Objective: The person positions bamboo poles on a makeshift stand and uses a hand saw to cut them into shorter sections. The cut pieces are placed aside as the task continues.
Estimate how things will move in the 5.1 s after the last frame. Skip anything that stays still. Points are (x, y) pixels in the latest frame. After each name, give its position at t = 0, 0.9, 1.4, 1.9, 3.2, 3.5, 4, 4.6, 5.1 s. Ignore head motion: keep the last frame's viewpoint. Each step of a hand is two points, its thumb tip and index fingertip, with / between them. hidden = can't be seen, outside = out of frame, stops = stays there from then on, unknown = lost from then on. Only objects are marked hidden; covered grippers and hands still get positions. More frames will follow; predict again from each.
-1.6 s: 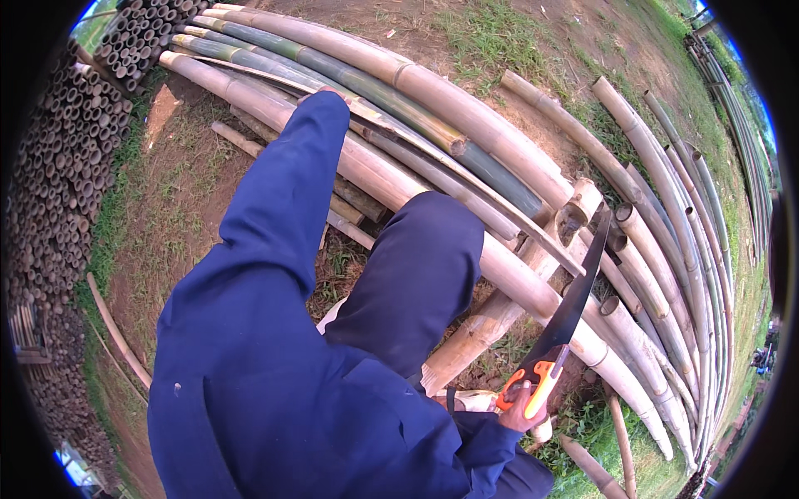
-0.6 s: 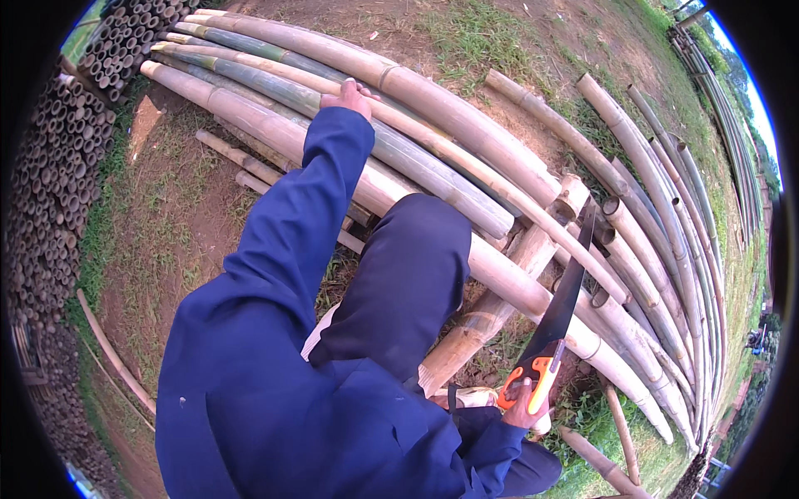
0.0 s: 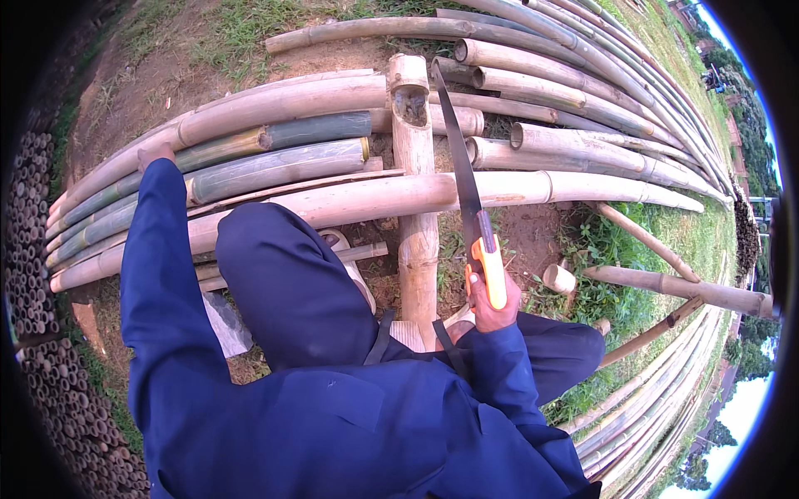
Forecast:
hand saw with orange handle: (474, 222) (474, 267) (476, 287) (472, 255) (472, 282) (478, 304) (475, 226) (472, 242) (478, 287)
long pale bamboo pole: (381, 198) (420, 197) (425, 194) (425, 196) stops
left hand: (168, 142)/(153, 146) (397, 212)/(405, 174) (398, 218)/(407, 176) (396, 220)/(409, 175) (396, 220)/(409, 176) (396, 220)/(408, 175) (401, 216)/(416, 172) (397, 223)/(411, 179) (398, 224)/(410, 182)
right hand: (473, 278)/(478, 259) (470, 326)/(476, 308) (468, 350)/(474, 335) (464, 320)/(469, 310) (467, 352)/(476, 334) (471, 365)/(477, 350) (462, 288)/(469, 285) (464, 318)/(469, 309) (468, 356)/(476, 339)

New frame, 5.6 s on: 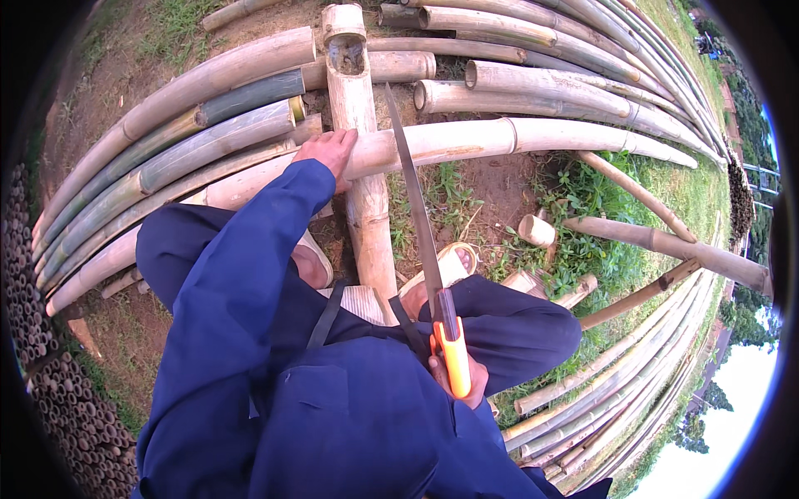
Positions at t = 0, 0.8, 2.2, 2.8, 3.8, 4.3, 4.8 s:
hand saw with orange handle: (433, 272) (426, 241) (437, 288) (419, 198) (417, 200) (423, 238) (427, 260)
right hand: (427, 345)/(436, 320) (425, 318)/(430, 301) (433, 353)/(443, 328) (415, 285)/(419, 286) (420, 278)/(426, 273) (422, 307)/(428, 294) (426, 329)/(431, 308)

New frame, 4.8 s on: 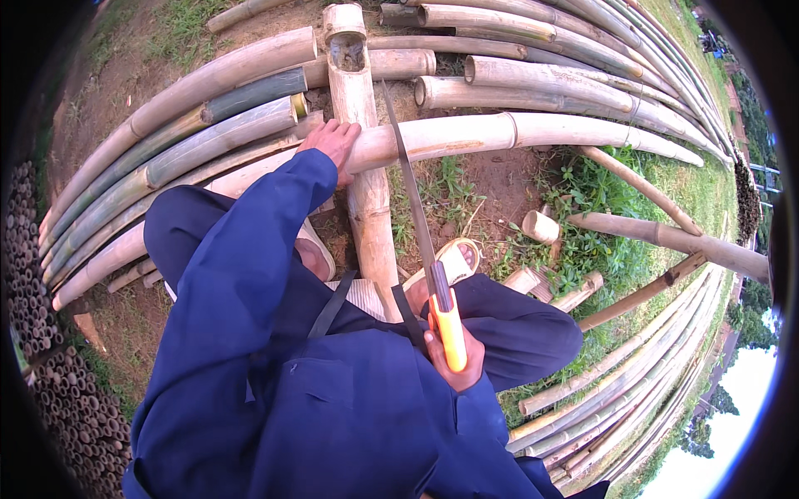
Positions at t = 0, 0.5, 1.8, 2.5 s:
hand saw with orange handle: (428, 252) (429, 263) (428, 168) (442, 233)
long pale bamboo pole: (372, 147) (376, 153) (381, 155) (390, 152)
left hand: (348, 176)/(354, 132) (350, 181)/(356, 140) (309, 196)/(308, 150) (366, 179)/(371, 136)
right hand: (425, 322)/(431, 301) (423, 329)/(433, 301) (423, 230)/(429, 228) (444, 304)/(449, 293)

